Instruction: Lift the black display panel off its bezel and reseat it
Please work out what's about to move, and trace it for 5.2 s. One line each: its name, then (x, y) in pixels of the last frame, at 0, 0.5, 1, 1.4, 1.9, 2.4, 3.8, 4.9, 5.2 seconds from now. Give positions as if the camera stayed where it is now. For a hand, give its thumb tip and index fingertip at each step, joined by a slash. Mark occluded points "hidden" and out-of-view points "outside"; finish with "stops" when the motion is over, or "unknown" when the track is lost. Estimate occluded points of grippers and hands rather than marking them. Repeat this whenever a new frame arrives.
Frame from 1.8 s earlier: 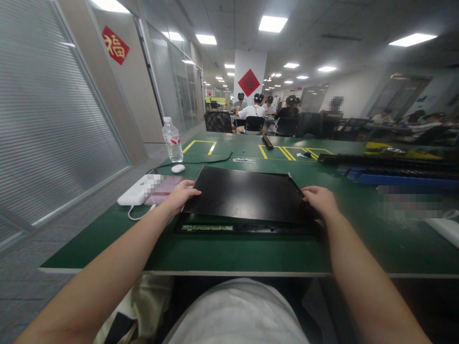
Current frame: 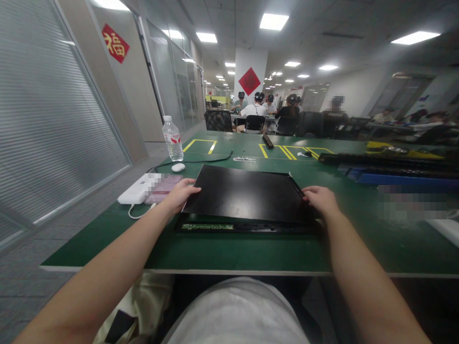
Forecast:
left hand: (203, 191)/(198, 182) (205, 188)/(198, 181) (204, 191)/(199, 189) (204, 194)/(200, 196) (201, 194)/(200, 195) (201, 194)/(200, 193) (201, 195)/(200, 191) (197, 223)/(212, 197) (198, 221)/(215, 198)
right hand: (306, 194)/(302, 192) (307, 195)/(302, 192) (307, 195)/(302, 192) (306, 194)/(302, 192) (307, 195)/(302, 191) (308, 195)/(302, 191) (307, 196)/(302, 192) (293, 197)/(288, 195) (295, 197)/(288, 195)

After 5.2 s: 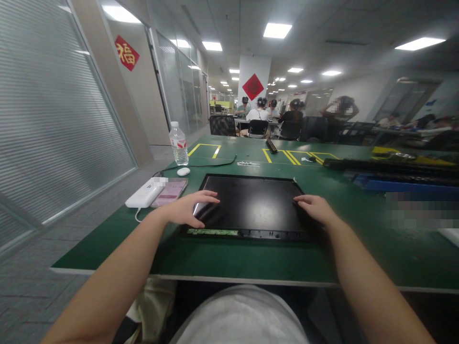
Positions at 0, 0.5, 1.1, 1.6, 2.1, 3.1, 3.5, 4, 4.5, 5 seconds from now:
left hand: (203, 226)/(220, 204) (203, 201)/(204, 193) (196, 199)/(205, 197) (197, 200)/(204, 194) (199, 198)/(207, 187) (208, 199)/(209, 189) (208, 197)/(208, 186) (209, 195)/(209, 185) (209, 193)/(209, 181) (209, 190)/(209, 175)
right hand: (300, 203)/(293, 201) (306, 199)/(301, 196) (307, 205)/(302, 201) (307, 205)/(302, 201) (306, 206)/(301, 202) (306, 205)/(302, 202) (306, 205)/(302, 202) (306, 204)/(302, 202) (304, 205)/(302, 202) (306, 196)/(308, 192)

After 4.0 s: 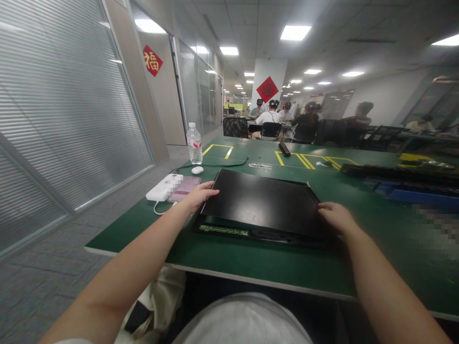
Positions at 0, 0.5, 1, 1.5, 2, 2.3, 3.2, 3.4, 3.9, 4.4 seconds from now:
black display panel: (263, 201) (262, 198) (264, 196) (267, 196) (278, 193) (286, 194) (360, 192) (360, 194) (351, 192) (348, 193)
left hand: (221, 193)/(221, 184) (222, 191)/(222, 180) (222, 188)/(223, 173) (221, 187)/(221, 172) (219, 186)/(221, 175) (223, 185)/(223, 182) (228, 205)/(228, 198) stops
right hand: (320, 210)/(316, 207) (318, 210)/(316, 207) (320, 202)/(322, 198) (320, 200)/(319, 203) (338, 192)/(334, 192) unknown

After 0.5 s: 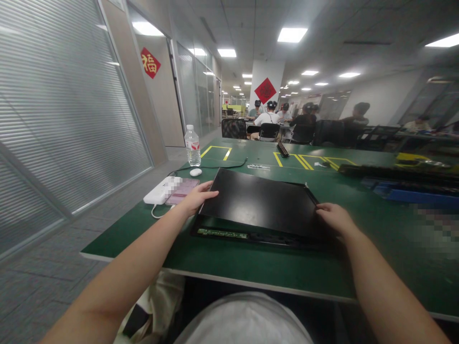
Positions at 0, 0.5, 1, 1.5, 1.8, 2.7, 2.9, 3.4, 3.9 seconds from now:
black display panel: (261, 200) (262, 198) (265, 198) (276, 194) (284, 195) (358, 193) (358, 195) (349, 193) (347, 194)
left hand: (220, 194)/(220, 182) (220, 190)/(221, 176) (219, 190)/(219, 174) (217, 188)/(219, 177) (221, 188)/(221, 184) (226, 208)/(226, 200) stops
right hand: (317, 211)/(314, 208) (319, 203)/(321, 198) (318, 200)/(318, 204) (336, 192)/(332, 193) unknown

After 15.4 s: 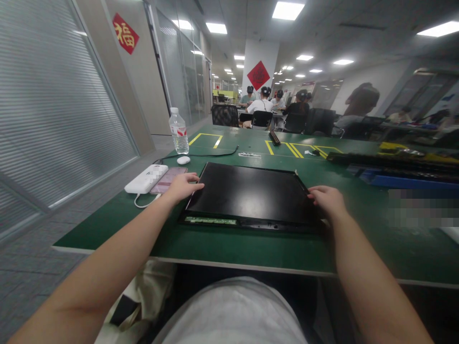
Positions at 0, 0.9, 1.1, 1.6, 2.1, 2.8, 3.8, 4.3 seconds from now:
left hand: (206, 187)/(201, 183) (204, 189)/(202, 187) (204, 188)/(202, 188) (204, 190)/(202, 188) (205, 190)/(205, 188) (211, 208)/(216, 193) (203, 216)/(219, 192) (200, 214)/(219, 192)
right hand: (312, 194)/(307, 191) (312, 194)/(308, 191) (312, 194)/(307, 191) (312, 194)/(308, 192) (312, 195)/(308, 191) (302, 194)/(298, 187) (299, 197)/(293, 189) (299, 197)/(292, 192)

